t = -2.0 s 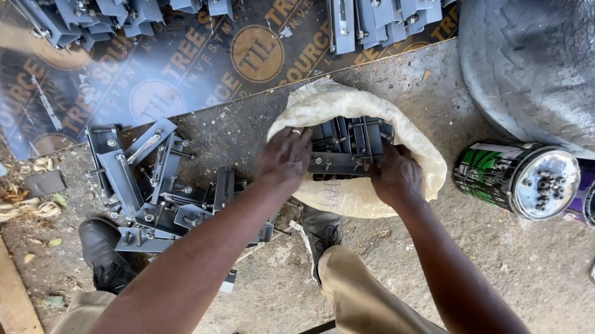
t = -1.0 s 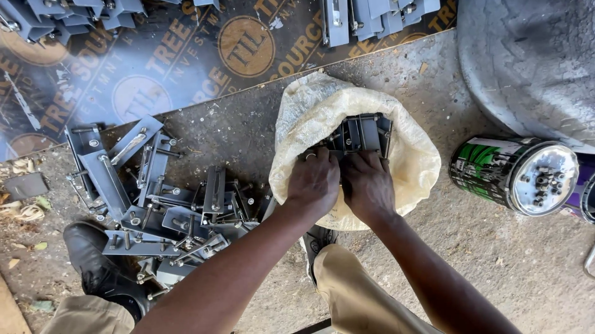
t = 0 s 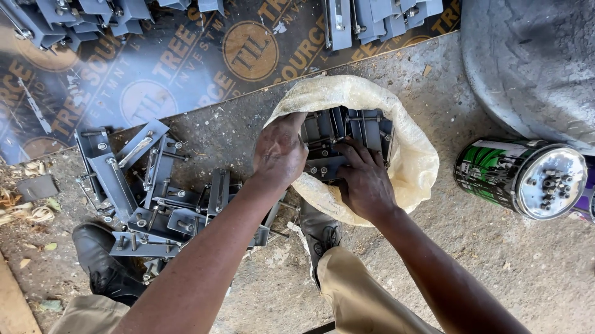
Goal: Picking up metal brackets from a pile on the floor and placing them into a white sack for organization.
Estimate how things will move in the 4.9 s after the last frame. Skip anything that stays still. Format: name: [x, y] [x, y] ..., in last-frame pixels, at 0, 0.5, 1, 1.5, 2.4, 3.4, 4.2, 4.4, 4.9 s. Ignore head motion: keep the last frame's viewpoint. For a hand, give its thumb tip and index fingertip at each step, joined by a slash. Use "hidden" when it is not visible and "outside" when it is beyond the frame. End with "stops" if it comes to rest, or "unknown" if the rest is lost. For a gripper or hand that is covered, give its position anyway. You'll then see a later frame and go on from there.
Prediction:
grey metal bracket with bolts: [114, 186] [114, 186] [114, 186] [136, 183] [199, 173] [236, 167] [339, 174] [340, 164] [303, 129]
grey metal bracket with bolts: [143, 144] [143, 144] [143, 144] [185, 156] [266, 180] [307, 169] [362, 172] [362, 161] [319, 131]
left hand: [293, 138]/[305, 119] [285, 141]/[302, 118] [297, 165]/[303, 146] [176, 169]/[140, 130] [189, 144]/[205, 158] [270, 163]/[206, 137] [293, 145]/[266, 143] [268, 155]/[271, 149] [264, 134]/[273, 130]
right hand: [341, 179]/[340, 179] [342, 180]/[340, 177] [328, 180]/[326, 176] [212, 204]/[210, 197] [271, 176]/[261, 162] [289, 193]/[319, 139] [365, 162]/[370, 131] [366, 159]/[362, 136] [315, 128]/[326, 96]

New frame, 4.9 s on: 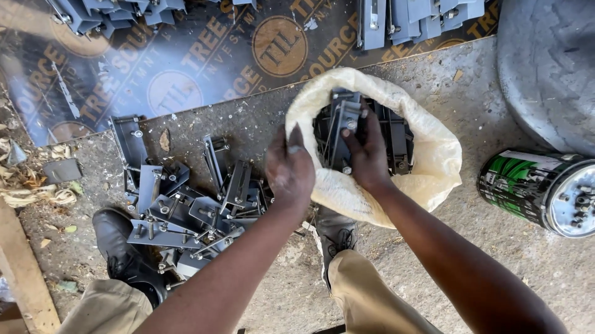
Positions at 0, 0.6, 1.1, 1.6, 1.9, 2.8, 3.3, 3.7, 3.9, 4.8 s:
white woven sack: [374, 148] [385, 148] [388, 147] [380, 153] [379, 144] [379, 144] [379, 144] [379, 144] [379, 144] [389, 147]
grey metal bracket with bolts: [214, 161] [214, 161] [214, 161] [214, 161] [214, 161] [192, 158] [158, 165] [177, 171] [221, 166] [362, 157]
grey metal bracket with bolts: [236, 187] [236, 187] [236, 187] [236, 187] [236, 187] [228, 198] [255, 165] [278, 138] [270, 136] [376, 159]
left hand: [297, 133]/[304, 129] [327, 105]/[314, 95] [338, 99]/[332, 99] [328, 159]/[298, 153] [329, 159]/[315, 158] [202, 155]/[183, 142] [145, 144]/[162, 141] [172, 154]/[206, 129] [221, 145]/[227, 137] [354, 101]/[347, 66]
right hand: [345, 129]/[360, 99] [356, 140]/[366, 105] [335, 119]/[339, 98] [322, 134]/[331, 110] [326, 124]/[334, 103] [241, 208]/[231, 194] [245, 184]/[237, 179] [291, 140]/[296, 118] [280, 139]/[282, 119] [376, 163]/[383, 125]

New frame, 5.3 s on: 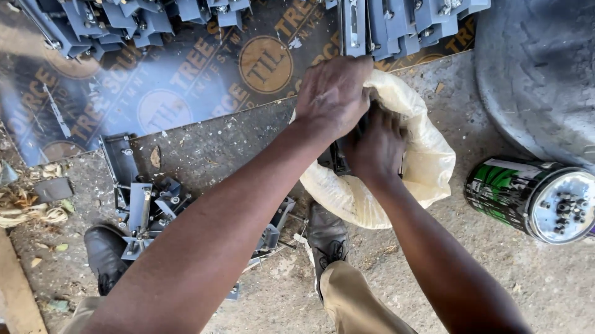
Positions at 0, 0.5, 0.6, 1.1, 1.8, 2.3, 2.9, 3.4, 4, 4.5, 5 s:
grey metal bracket with bolts: [344, 151] [341, 135] [343, 134] [341, 134] [339, 135] [339, 135] [339, 135] [339, 135] [339, 135] [339, 135] hidden
grey metal bracket with bolts: [361, 139] [361, 111] [364, 115] [345, 117] [360, 128] [360, 128] [360, 128] [360, 128] [360, 128] [360, 128] hidden
grey metal bracket with bolts: hidden hidden hidden [203, 222] [192, 238] [174, 261] [248, 215] [287, 235] [413, 161] [389, 144] [379, 114]
grey metal bracket with bolts: [246, 241] [246, 241] [246, 241] [246, 241] [245, 246] [264, 229] [264, 200] [309, 198] [436, 141] [399, 149] hidden
left hand: [346, 92]/[351, 92] [346, 74]/[336, 66] [344, 71]/[331, 69] [304, 155]/[285, 146] [232, 264]/[224, 224] [212, 242]/[187, 198] [228, 197]/[239, 194] [297, 201]/[266, 165] [382, 171]/[433, 132] [400, 145]/[395, 145] [415, 126]/[411, 121]
right hand: [352, 126]/[374, 101] [345, 114]/[365, 88] [358, 120]/[366, 94] [331, 122]/[362, 86] [255, 256]/[249, 223] [277, 223]/[276, 210] [298, 251]/[281, 208] [303, 237]/[312, 168] [417, 189]/[449, 187] [454, 196]/[441, 199] [445, 186]/[452, 196]

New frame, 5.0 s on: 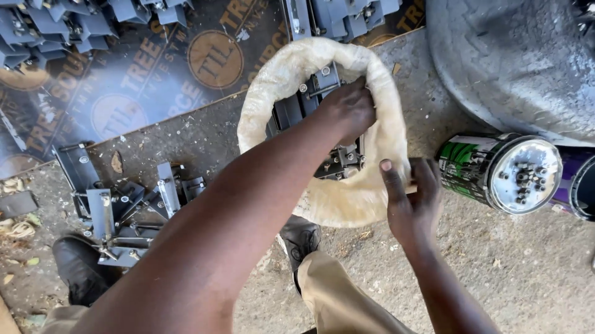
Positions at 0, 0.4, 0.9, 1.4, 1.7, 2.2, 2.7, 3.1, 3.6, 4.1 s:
white woven sack: [325, 135] [324, 119] [325, 124] [324, 119] [330, 127] [321, 131] [322, 132] [323, 133] [314, 150] [289, 155]
grey metal bracket with bolts: [330, 97] [357, 95] [352, 100] [339, 83] [342, 94] [346, 113] [347, 115] [348, 110] [335, 121] [335, 121]
left hand: [371, 106]/[367, 102] [371, 131]/[360, 91] [353, 151]/[361, 131] [377, 132]/[368, 109] [378, 131]/[358, 123] [346, 143]/[363, 102] [377, 131]/[354, 107] [354, 156]/[353, 113] [344, 244]/[306, 249] [232, 247]/[218, 240]
right hand: [391, 161]/[399, 171] [369, 85]/[393, 66] [388, 102]/[386, 95] [384, 110]/[390, 108] [396, 117]/[403, 116] [381, 124]/[389, 119] [378, 130]/[384, 125] [374, 129]/[396, 110] [325, 209]/[348, 218] [243, 243]/[244, 243]

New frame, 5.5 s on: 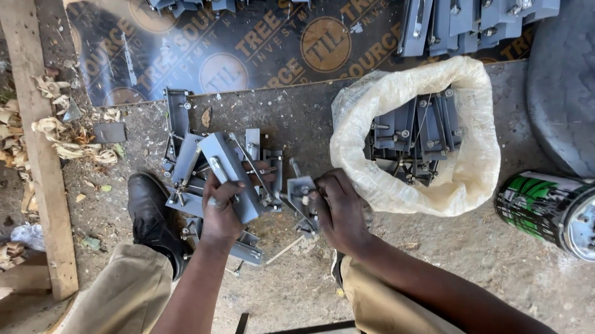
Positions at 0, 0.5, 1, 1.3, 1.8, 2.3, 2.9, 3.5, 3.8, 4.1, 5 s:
white woven sack: [416, 136] [416, 136] [416, 136] [410, 139] [421, 140] [422, 143] [417, 151] [415, 150] [419, 151] stops
grey metal bracket with bolts: [229, 176] [269, 174] [325, 167] [445, 142] [422, 173] [422, 164] stops
grey metal bracket with bolts: [303, 202] [301, 192] [343, 169] [443, 126] [411, 180] hidden hidden [395, 186] [406, 187] stops
grey metal bracket with bolts: [327, 197] [327, 197] [327, 197] [327, 197] [327, 197] [327, 197] [327, 197] [327, 197] [329, 198] [331, 199] [276, 203]
grey metal bracket with bolts: [271, 172] [271, 172] [271, 172] [271, 172] [271, 172] [271, 172] [271, 172] [271, 172] [271, 172] [271, 172] [313, 184]
left hand: [248, 185]/[246, 162] [273, 182]/[255, 170] [340, 168]/[336, 141] [449, 143]/[441, 131] [429, 175]/[416, 174] [428, 167]/[433, 163] [397, 197]/[399, 196] [392, 198]/[390, 202] [368, 185]/[371, 182] [337, 218]/[315, 195] [266, 209]/[269, 193]
right hand: [313, 191]/[315, 190] [305, 186]/[301, 177] [431, 181]/[426, 167] [458, 174]/[500, 163] [482, 176]/[481, 184] [485, 174]/[484, 178] [481, 181]/[484, 185] [478, 182]/[483, 183] [488, 188]/[505, 181] [375, 221]/[380, 201] [325, 189]/[331, 183]

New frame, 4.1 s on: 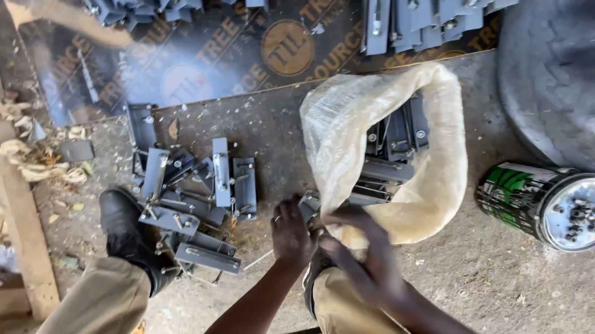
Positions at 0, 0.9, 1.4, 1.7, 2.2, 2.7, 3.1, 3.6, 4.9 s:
grey metal bracket with bolts: [309, 209] [249, 217] [255, 218] [294, 200] [397, 166] [367, 175] [374, 169] [381, 174] [386, 177]
grey metal bracket with bolts: [244, 187] [282, 197] [290, 218] [331, 209] [428, 160] [375, 187] [390, 190] [394, 194] [377, 197]
grey metal bracket with bolts: [221, 173] [221, 173] [221, 173] [221, 173] [221, 173] [221, 173] [221, 173] [221, 173] [217, 186]
left hand: [316, 227]/[293, 205] [239, 225]/[241, 207] [277, 219]/[274, 201] [327, 217]/[321, 179] [425, 167]/[431, 133] [408, 191]/[421, 168] [384, 193]/[387, 169] [389, 204]/[411, 183] [180, 191]/[168, 190]
right hand: [331, 239]/[337, 217] [295, 202]/[300, 196] [301, 226]/[303, 215] [414, 180]/[423, 179] [471, 160]/[469, 159] [474, 171]/[471, 171] [466, 172]/[464, 172] [452, 175]/[453, 174] [230, 193]/[237, 183]

